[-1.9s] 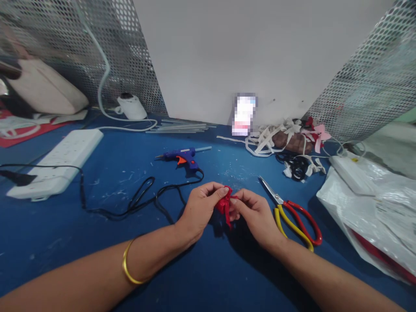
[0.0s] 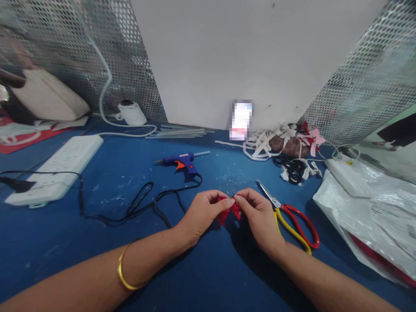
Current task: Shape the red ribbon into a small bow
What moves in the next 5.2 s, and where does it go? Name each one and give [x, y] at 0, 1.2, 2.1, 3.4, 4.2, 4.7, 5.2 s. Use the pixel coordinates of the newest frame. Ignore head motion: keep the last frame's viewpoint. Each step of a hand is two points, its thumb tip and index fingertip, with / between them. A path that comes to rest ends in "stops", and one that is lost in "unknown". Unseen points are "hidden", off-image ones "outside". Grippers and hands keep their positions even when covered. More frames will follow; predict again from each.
left hand: [236, 201]/[233, 205] [237, 203]/[233, 212] [229, 196]/[228, 203] [235, 200]/[233, 208] [239, 210]/[238, 216] [234, 202]/[233, 206] [236, 204]/[232, 207]

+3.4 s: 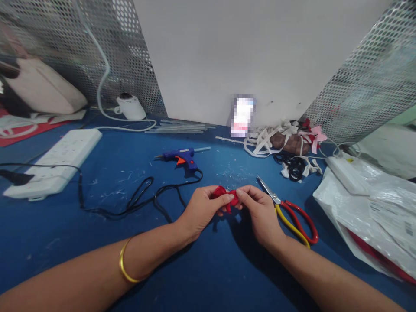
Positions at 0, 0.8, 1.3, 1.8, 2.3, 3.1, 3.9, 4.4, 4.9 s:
red ribbon bow: [226, 198] [231, 203] [235, 200] [235, 201] [233, 204] [233, 197] [229, 196] [229, 199] [226, 205]
left hand: [236, 196]/[233, 204] [240, 206]/[238, 211] [235, 198]/[233, 201] [237, 200]/[233, 202] [238, 204]/[234, 210] [234, 197]/[233, 203] [231, 190]/[227, 197] [234, 195]/[231, 201] [232, 195]/[229, 200]
right hand: [238, 190]/[237, 199] [234, 195]/[234, 200] [235, 193]/[235, 198] [234, 194]/[234, 198] [232, 198]/[234, 202] [245, 184]/[236, 192] [239, 188]/[236, 191] [231, 196]/[233, 199] [231, 200]/[236, 205]

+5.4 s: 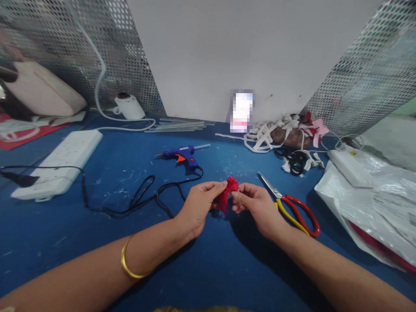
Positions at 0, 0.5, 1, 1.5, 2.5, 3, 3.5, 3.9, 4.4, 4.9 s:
left hand: [228, 181]/[230, 192] [232, 188]/[227, 191] [233, 185]/[232, 191] [233, 187]/[232, 190] [233, 193]/[228, 198] [233, 188]/[229, 194] [231, 183]/[227, 189] [233, 184]/[231, 192] [229, 185]/[228, 191] [235, 187]/[234, 190]
right hand: [230, 193]/[233, 198] [229, 197]/[235, 207] [234, 193]/[238, 204] [229, 195]/[229, 198] [233, 207]/[233, 218] [232, 198]/[232, 210] [233, 192]/[232, 200] [230, 195]/[230, 196] [230, 195]/[230, 198] [228, 197]/[229, 200]

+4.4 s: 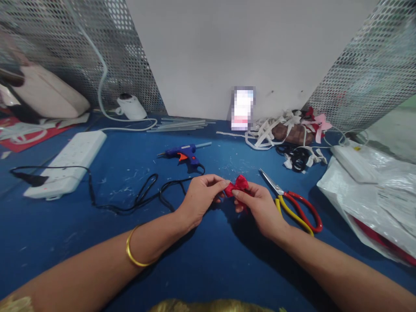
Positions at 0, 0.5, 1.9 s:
red ribbon bow: [236, 186] [237, 188] [295, 169]
left hand: [230, 182]/[229, 188] [236, 183]/[235, 187] [240, 192]/[237, 188]
right hand: [231, 192]/[232, 194] [229, 194]/[230, 196] [347, 153]/[344, 154]

